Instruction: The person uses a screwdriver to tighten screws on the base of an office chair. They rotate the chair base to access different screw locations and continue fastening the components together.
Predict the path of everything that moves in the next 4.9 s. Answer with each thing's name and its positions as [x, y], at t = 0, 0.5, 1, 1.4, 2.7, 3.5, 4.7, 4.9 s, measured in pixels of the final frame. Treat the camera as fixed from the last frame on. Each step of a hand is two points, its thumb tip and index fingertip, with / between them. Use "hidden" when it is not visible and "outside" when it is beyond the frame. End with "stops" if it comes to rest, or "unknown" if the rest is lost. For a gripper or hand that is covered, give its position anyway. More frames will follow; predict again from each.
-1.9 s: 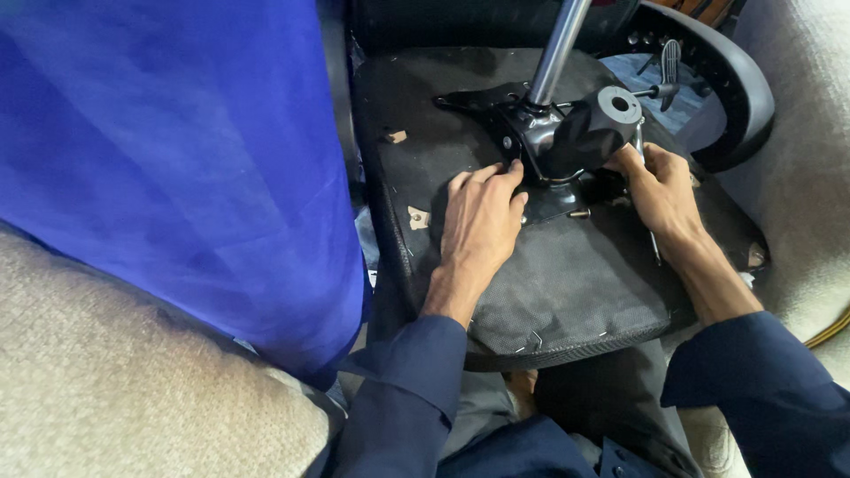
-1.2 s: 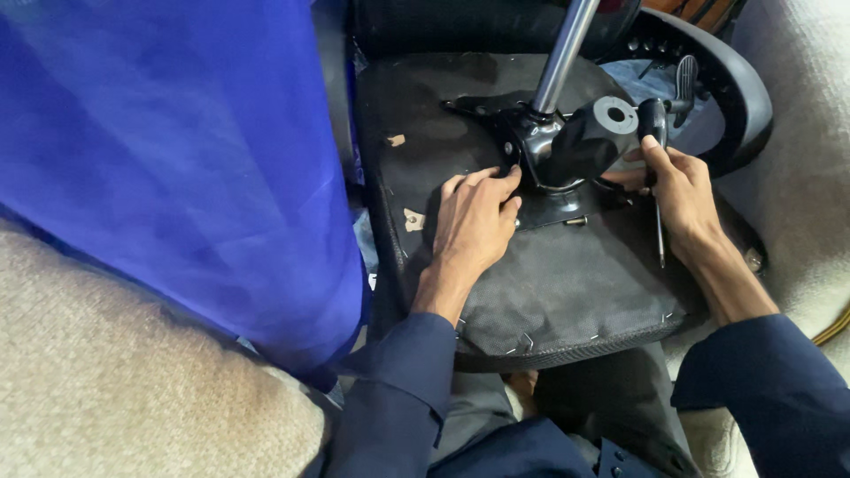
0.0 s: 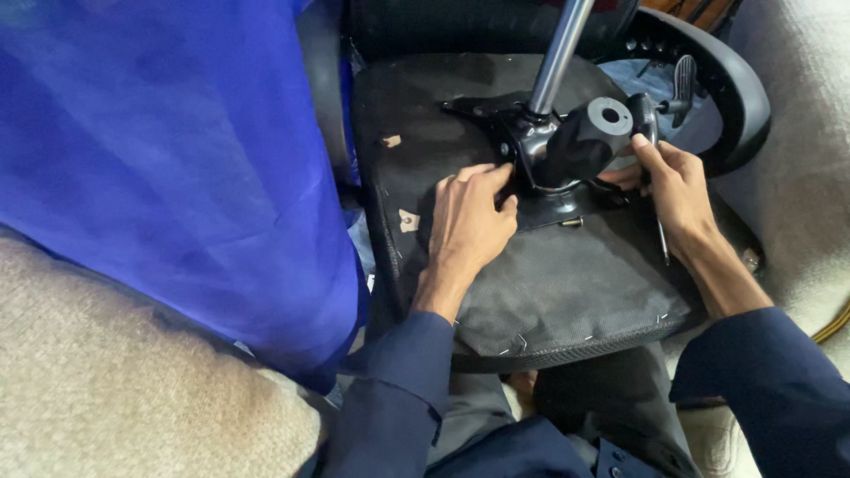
black-handled screwdriver: [652, 173] [641, 169] [602, 140] [611, 138] [628, 133] [634, 130] [639, 124] [642, 122]
left hand: [513, 196]/[506, 166] [522, 179]/[498, 144] [523, 180]/[499, 139] [522, 180]/[501, 136] [524, 179]/[506, 132] stops
right hand: [642, 139]/[619, 154] [619, 133]/[609, 156] [583, 135]/[576, 128] [589, 123]/[581, 122] [615, 105]/[586, 103] [631, 96]/[597, 103] [635, 92]/[604, 98] [635, 92]/[600, 96]

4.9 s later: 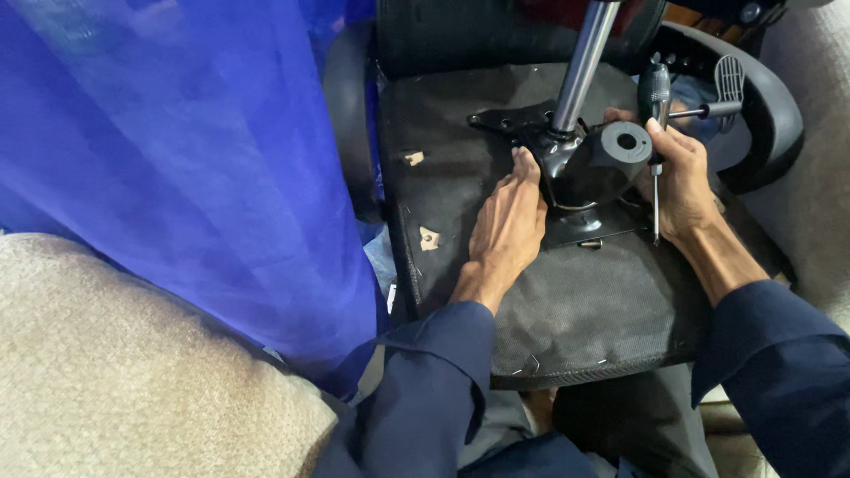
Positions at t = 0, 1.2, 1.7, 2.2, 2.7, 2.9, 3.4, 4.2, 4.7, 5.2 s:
black-handled screwdriver: [657, 147] [691, 167] [665, 177] [636, 106] [589, 110] [590, 106] [588, 107] [586, 106] [582, 102] [622, 73]
left hand: [537, 202]/[522, 150] [539, 213]/[523, 136] [566, 211]/[535, 143] [584, 207]/[558, 155] [603, 221]/[575, 137] [599, 214]/[577, 134] [597, 212]/[580, 135] [598, 208]/[574, 145] stops
right hand: [650, 118]/[615, 120] [684, 134]/[663, 148] [644, 163]/[640, 167] [615, 120]/[636, 98] [590, 125]/[590, 95] [587, 128]/[583, 103] [581, 122]/[581, 96] [573, 119]/[576, 98] [575, 118]/[582, 108] [602, 77]/[617, 55]

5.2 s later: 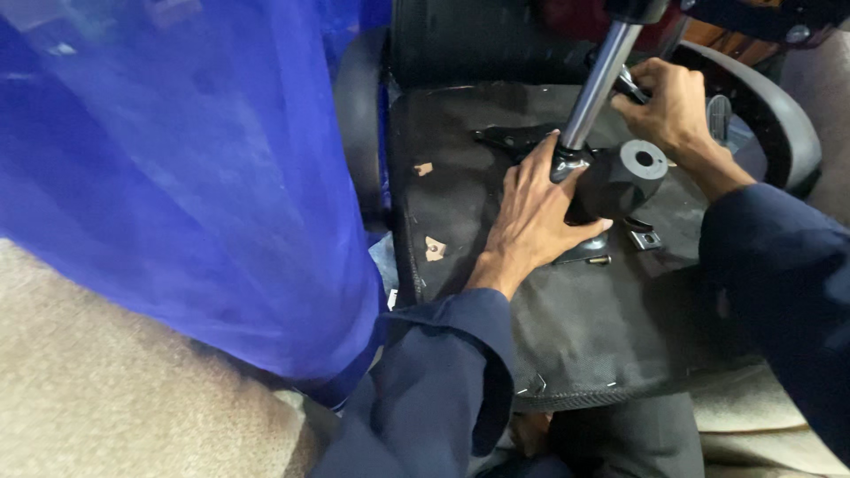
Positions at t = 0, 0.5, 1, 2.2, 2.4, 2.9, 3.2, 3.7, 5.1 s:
black-handled screwdriver: [636, 93] [660, 150] [664, 209] [678, 211] [687, 209] [699, 227] [683, 237] [744, 178] [773, 159]
left hand: [608, 225]/[585, 164] [606, 231]/[583, 159] [586, 234]/[522, 161] [585, 233]/[533, 161] [591, 234]/[544, 155] [643, 281]/[634, 264] [641, 260]/[640, 255] [649, 259]/[660, 220] [638, 256]/[648, 223]
right hand: [616, 96]/[632, 74] [658, 175]/[650, 156] [638, 220]/[636, 212] [646, 220]/[648, 200] [651, 214]/[661, 197] [666, 234]/[679, 225] [657, 243]/[670, 221] [716, 188]/[739, 178] [794, 145]/[768, 128]

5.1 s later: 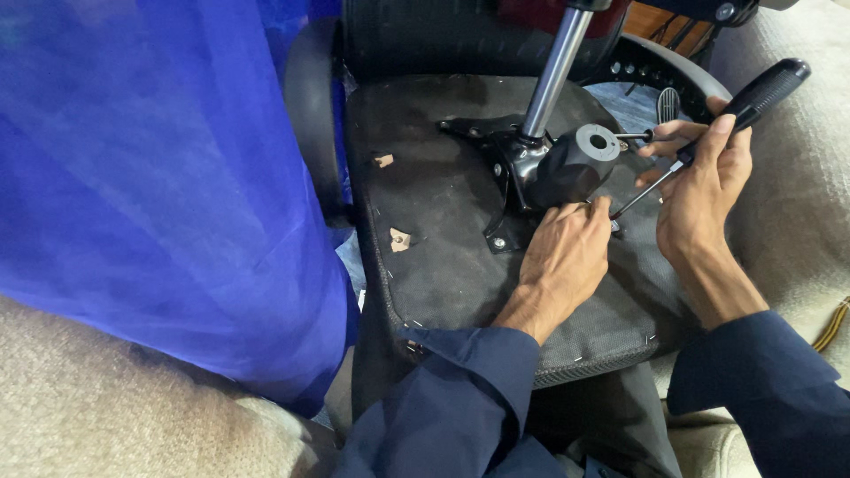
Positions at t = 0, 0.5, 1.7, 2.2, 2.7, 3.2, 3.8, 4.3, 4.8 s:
black-handled screwdriver: [711, 137] [692, 126] [684, 121] [669, 122] [666, 122] [663, 110] [663, 120] [667, 127] [680, 126]
left hand: [594, 236]/[602, 204] [612, 220]/[610, 192] [617, 212]/[626, 194] [615, 193]/[613, 182] [609, 191]/[609, 164] [612, 204]/[611, 173] [618, 190]/[618, 165] [612, 190]/[617, 172] [623, 182]/[623, 173]
right hand: [728, 123]/[705, 108] [681, 130]/[666, 114] [675, 139]/[659, 127] [679, 132]/[659, 123] [640, 131]/[662, 129] [647, 126]/[642, 122] [665, 124]/[645, 124] [687, 133]/[654, 123] [694, 128]/[663, 118]

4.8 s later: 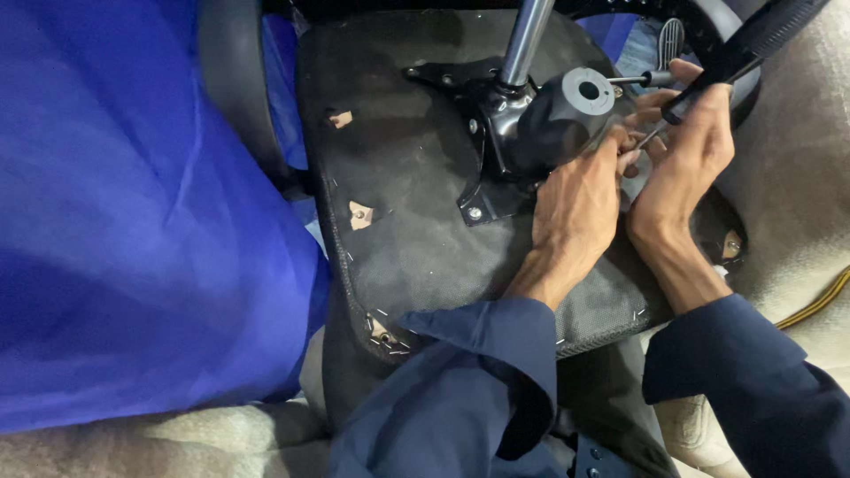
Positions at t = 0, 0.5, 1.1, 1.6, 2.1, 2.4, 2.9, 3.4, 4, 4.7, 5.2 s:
black-handled screwdriver: [701, 88] [696, 81] [690, 80] [716, 78] [703, 74] [691, 69] [688, 73] [688, 63] [696, 69] [714, 74] [715, 79]
left hand: [627, 157]/[626, 145] [620, 164]/[622, 141] [626, 156]/[626, 137] [638, 153]/[628, 154] [636, 164]/[627, 153] [626, 169]/[634, 152] [630, 157]/[624, 151] [630, 155]/[626, 136] [631, 170]/[628, 134] [645, 165]/[636, 153] [650, 162]/[630, 158]
right hand: [720, 90]/[679, 77] [667, 91]/[675, 85] [715, 91]/[677, 86] [675, 83]/[691, 61] [647, 96]/[665, 61] [682, 86]/[678, 50] [690, 92]/[683, 63] [685, 84]/[668, 67] [688, 94]/[681, 70] [674, 96]/[679, 75] [686, 99]/[688, 76]

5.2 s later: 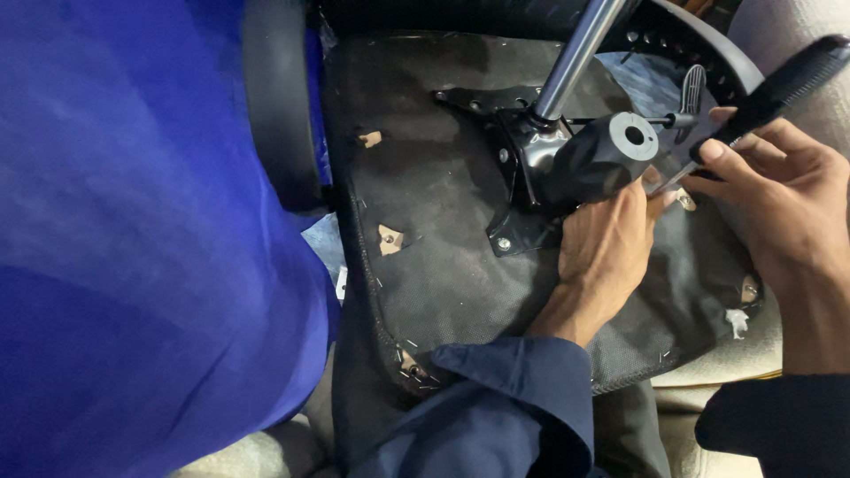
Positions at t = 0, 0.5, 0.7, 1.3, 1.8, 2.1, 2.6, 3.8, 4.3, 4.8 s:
black-handled screwdriver: [737, 123] [742, 124] [748, 124] [731, 114] [731, 121] [739, 125] [727, 128] [718, 129] [709, 128] [710, 123]
left hand: [665, 197]/[644, 192] [667, 195]/[655, 182] [650, 199]/[659, 181] [648, 199]/[655, 184] [649, 192]/[651, 185] [657, 199]/[646, 187] [662, 201]/[634, 181] [638, 222]/[635, 190] [652, 206]/[628, 182] [654, 200]/[628, 190]
right hand: [708, 141]/[709, 118] [697, 142]/[704, 127] [724, 141]/[711, 131] [726, 137]/[711, 116] [713, 140]/[702, 126] [703, 153]/[696, 135] [697, 158]/[691, 149] [676, 158]/[690, 125] [672, 157]/[685, 119] [691, 150]/[690, 123]

